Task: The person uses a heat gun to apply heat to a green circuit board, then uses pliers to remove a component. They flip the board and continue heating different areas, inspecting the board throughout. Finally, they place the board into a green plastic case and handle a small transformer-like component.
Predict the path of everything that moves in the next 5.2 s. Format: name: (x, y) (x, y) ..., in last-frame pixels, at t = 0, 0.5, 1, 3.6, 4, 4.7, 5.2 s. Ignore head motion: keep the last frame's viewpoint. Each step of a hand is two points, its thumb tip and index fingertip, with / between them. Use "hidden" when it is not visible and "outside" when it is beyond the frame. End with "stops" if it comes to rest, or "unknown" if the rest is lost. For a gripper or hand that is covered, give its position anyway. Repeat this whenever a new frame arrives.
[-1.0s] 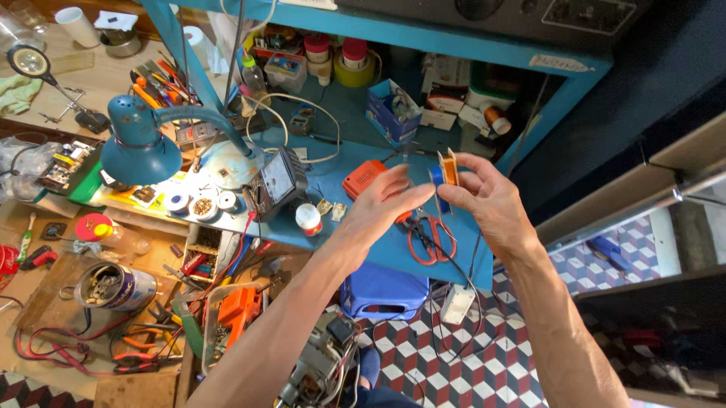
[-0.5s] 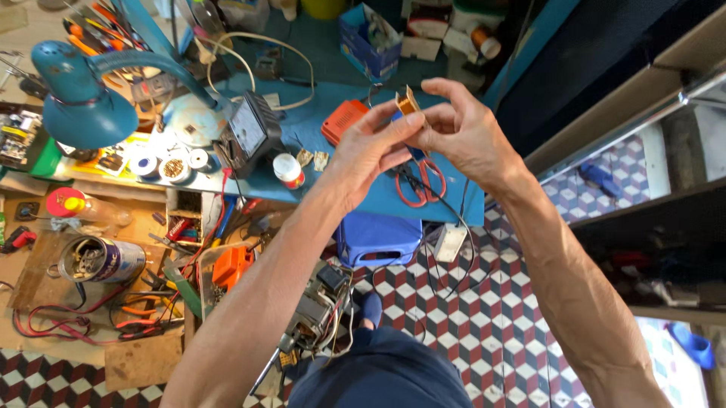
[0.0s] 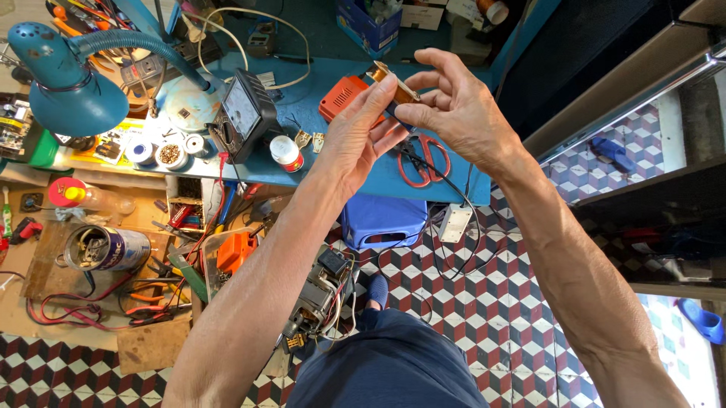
copper-wound transformer bobbin: (398, 88) (354, 77) (285, 84) outside outside outside outside
blue-taped transformer bobbin: (389, 105) (361, 102) (295, 105) outside outside outside outside
white spool of copper wire: (491, 8) (491, 8) (491, 8) hidden hidden (147, 270) (155, 244)
left hand: (386, 85)/(395, 82) (340, 68)/(352, 66) (270, 80)/(285, 80) outside outside outside outside
right hand: (402, 109)/(420, 51) (433, 145)/(428, 152) (483, 131)/(474, 139) unknown

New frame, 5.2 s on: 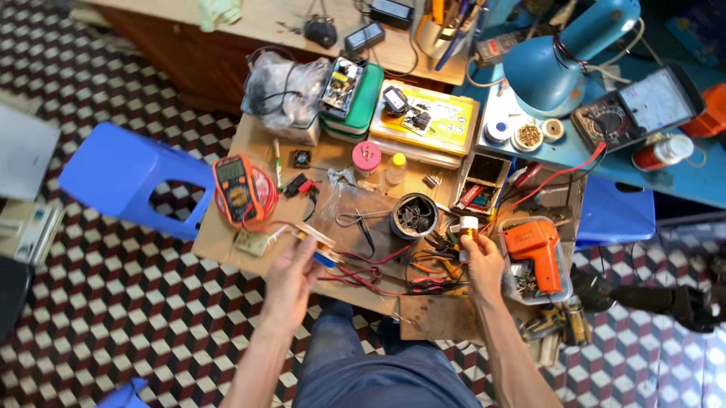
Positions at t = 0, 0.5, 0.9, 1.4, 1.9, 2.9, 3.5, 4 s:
copper-wound transformer bobbin: (316, 240) (334, 205) (338, 198) (353, 195) (360, 207) (377, 218) (348, 227) (345, 234)
blue-taped transformer bobbin: (323, 258) (334, 221) (337, 215) (353, 216) (348, 211) (322, 214) (318, 202) (312, 201)
white spool of copper wire: (468, 232) (427, 214) (420, 215) (423, 224) stops
left hand: (309, 240)/(317, 234) (328, 202)/(335, 208) (333, 196)/(342, 199) (348, 195)/(356, 190) (353, 223)/(356, 189) (318, 192)/(331, 191) (307, 179)/(325, 191) (303, 179)/(320, 187)
right hand: (468, 237)/(472, 232) (417, 218)/(436, 202) (412, 225)/(424, 202) (363, 214)/(375, 206) (352, 217)/(360, 203) (386, 213)/(381, 212) (359, 217)/(345, 218) (353, 227)/(347, 224)

